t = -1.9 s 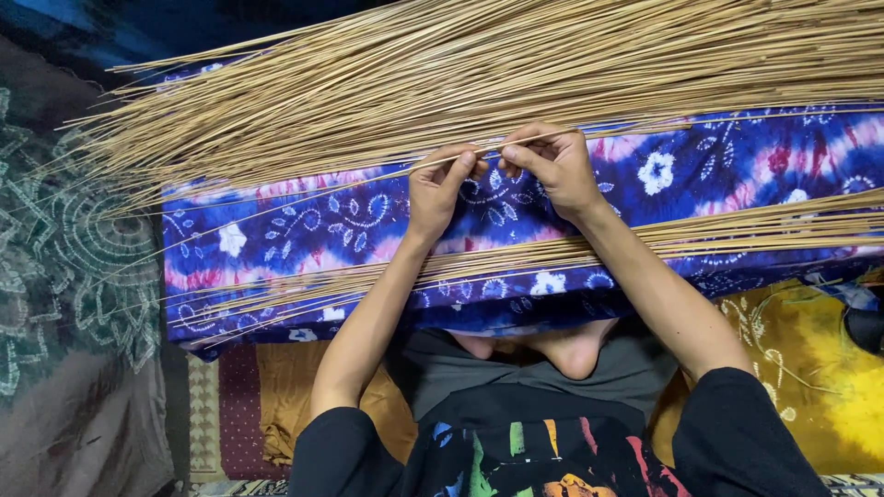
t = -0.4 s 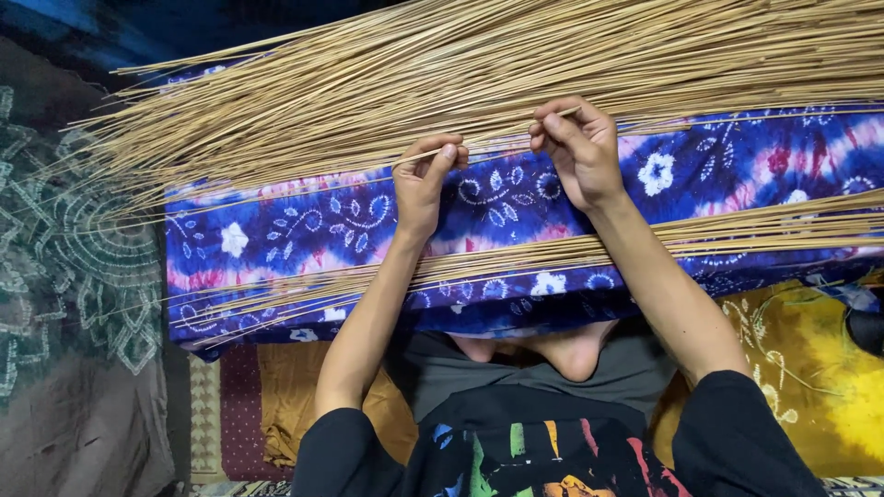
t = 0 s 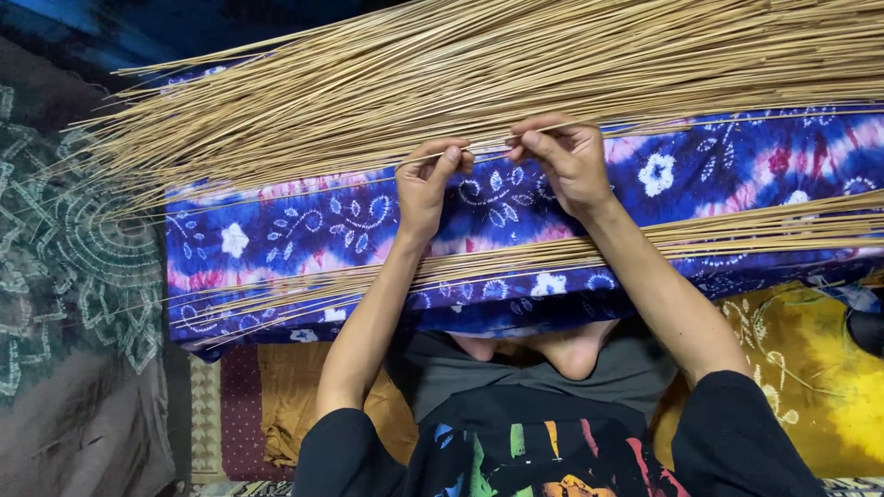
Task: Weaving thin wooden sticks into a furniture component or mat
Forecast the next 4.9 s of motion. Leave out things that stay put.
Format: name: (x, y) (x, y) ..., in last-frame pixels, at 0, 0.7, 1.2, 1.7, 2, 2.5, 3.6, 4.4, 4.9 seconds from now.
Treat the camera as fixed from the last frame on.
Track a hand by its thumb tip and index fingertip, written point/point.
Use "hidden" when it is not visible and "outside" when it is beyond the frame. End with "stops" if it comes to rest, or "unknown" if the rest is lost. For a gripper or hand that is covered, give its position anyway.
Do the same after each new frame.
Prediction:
thin wooden stick: (338, 174) (351, 169) (349, 164) (342, 172) (349, 162) (350, 166) (346, 180) (352, 163) (356, 160)
left hand: (458, 149)/(464, 141) (438, 147)/(442, 134) (436, 144)/(439, 131) (448, 145)/(457, 137) (427, 137)/(437, 129) (436, 142)/(446, 133) (462, 153)/(472, 144) (437, 146)/(443, 135) (432, 145)/(435, 133)
right hand: (526, 134)/(519, 124) (589, 95)/(579, 96) (572, 105)/(569, 98) (532, 125)/(527, 117) (575, 103)/(571, 97) (564, 111)/(557, 108) (523, 135)/(520, 129) (567, 118)/(566, 108) (579, 112)/(578, 102)

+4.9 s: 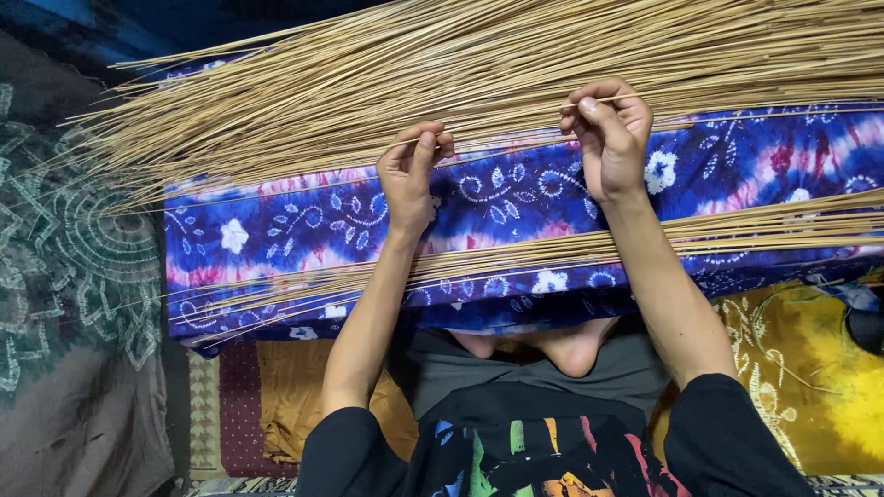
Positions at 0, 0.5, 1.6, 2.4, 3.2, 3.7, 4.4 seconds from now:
thin wooden stick: (356, 153) (359, 147) (381, 138) (483, 219) (493, 235) hidden hidden
left hand: (433, 138)/(437, 125) (418, 134)/(424, 122) (232, 164)/(241, 155) (304, 241)/(312, 238) (409, 258)/(395, 237) (441, 258)/(436, 238) (507, 120)/(509, 115)
right hand: (584, 104)/(582, 94) (596, 97)/(596, 87) (621, 93)/(624, 84) (843, 182)/(844, 176) (765, 213)/(778, 182) (678, 218)/(681, 209) (582, 137)/(582, 128)

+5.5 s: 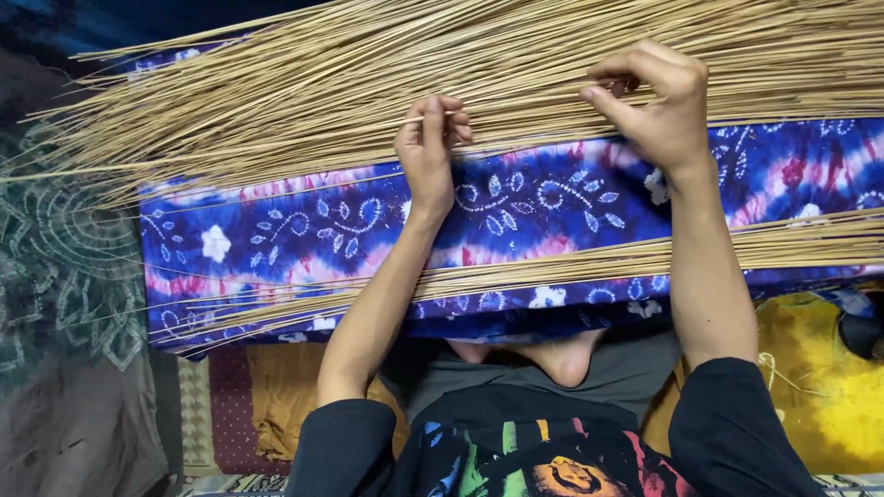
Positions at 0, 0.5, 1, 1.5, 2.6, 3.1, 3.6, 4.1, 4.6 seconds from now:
thin wooden stick: (297, 139) (264, 180) (280, 180) (295, 177) (297, 182) (289, 172) (290, 176) (295, 199) (301, 167)
left hand: (435, 104)/(456, 106) (463, 120)/(473, 117) (457, 117)/(469, 113) (477, 128)/(478, 115) (488, 130)/(487, 114) (483, 127)/(486, 115) (483, 128)/(490, 113) (491, 136)/(501, 129) (502, 124)/(518, 116)
right hand: (588, 84)/(589, 74) (527, 113)/(528, 97) (543, 108)/(540, 87) (548, 114)/(548, 96) (579, 84)/(578, 70) (534, 119)/(531, 111) (556, 101)/(554, 98) (552, 116)/(551, 117) (552, 116)/(549, 113)

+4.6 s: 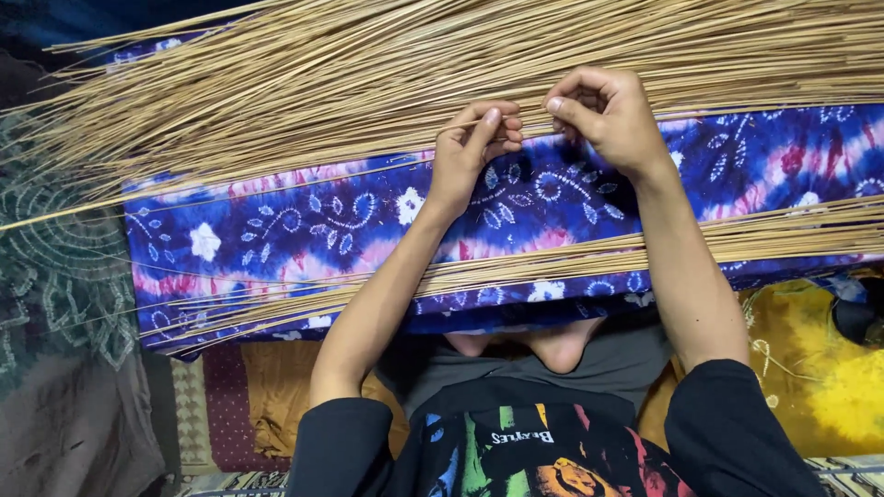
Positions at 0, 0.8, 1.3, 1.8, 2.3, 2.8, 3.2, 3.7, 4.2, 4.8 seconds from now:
thin wooden stick: (283, 163) (304, 162) (330, 152) (335, 161) (338, 158) (323, 154) (325, 172) (315, 167) (309, 186) (299, 190)
left hand: (496, 115)/(513, 107) (479, 113)/(489, 101) (467, 111)/(476, 97) (486, 124)/(490, 109) (483, 121)/(488, 106) (484, 121)/(494, 108) (478, 145)/(488, 138) (484, 144)/(491, 132) (472, 157)/(476, 144) (463, 156)/(466, 142)
right hand: (548, 107)/(545, 103) (567, 88)/(574, 69) (591, 80)/(595, 66) (554, 112)/(561, 91) (550, 114)/(556, 92) (546, 119)/(548, 100) (558, 147)/(560, 129) (558, 141)/(553, 125) (546, 148)/(546, 132) (563, 138)/(568, 119)

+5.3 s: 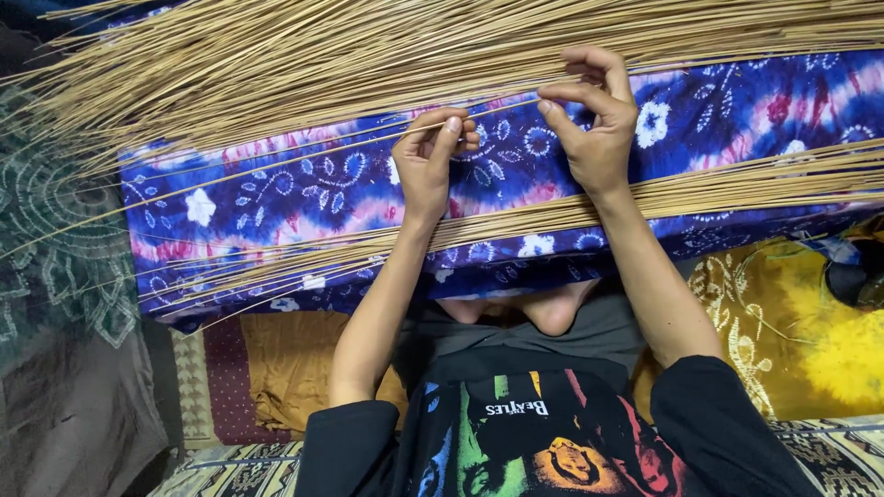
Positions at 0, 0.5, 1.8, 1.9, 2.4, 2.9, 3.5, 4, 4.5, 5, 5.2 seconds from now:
thin wooden stick: (276, 164) (259, 168) (283, 153) (284, 152) (277, 155) (275, 157) (296, 162) (305, 160) (289, 175) (284, 173) (281, 173)
right hand: (538, 104)/(538, 98) (532, 96)/(526, 98) (557, 96)/(557, 96) (555, 96)/(555, 98) (560, 88)/(550, 107) (552, 98)/(551, 93) (557, 95)/(559, 80) (539, 112)/(539, 97) (555, 95)/(551, 93) (542, 104)/(534, 104) (540, 97)/(531, 94)

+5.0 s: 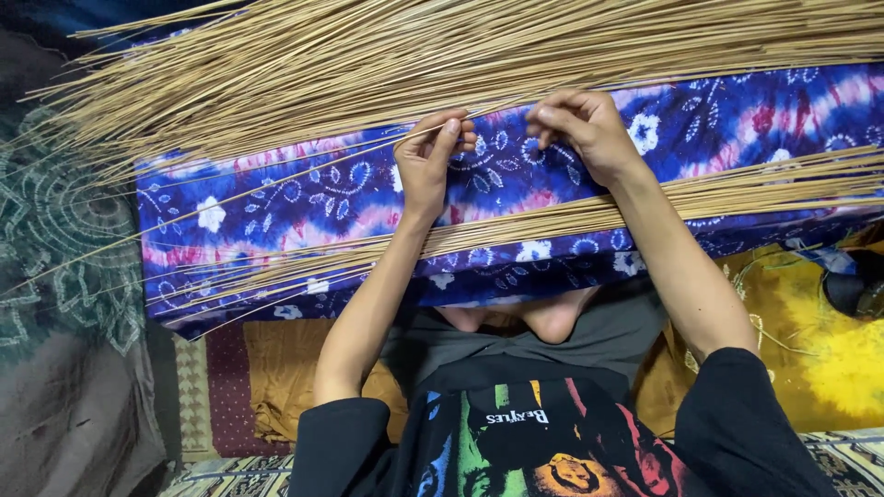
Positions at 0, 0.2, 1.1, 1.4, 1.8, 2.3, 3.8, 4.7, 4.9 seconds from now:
right hand: (541, 114)/(534, 114) (539, 106)/(530, 104) (554, 99)/(548, 87) (561, 96)/(558, 84) (540, 110)/(540, 105) (582, 86)/(583, 84) (621, 70)/(578, 74) (536, 112)/(526, 113) (538, 116)/(533, 120)

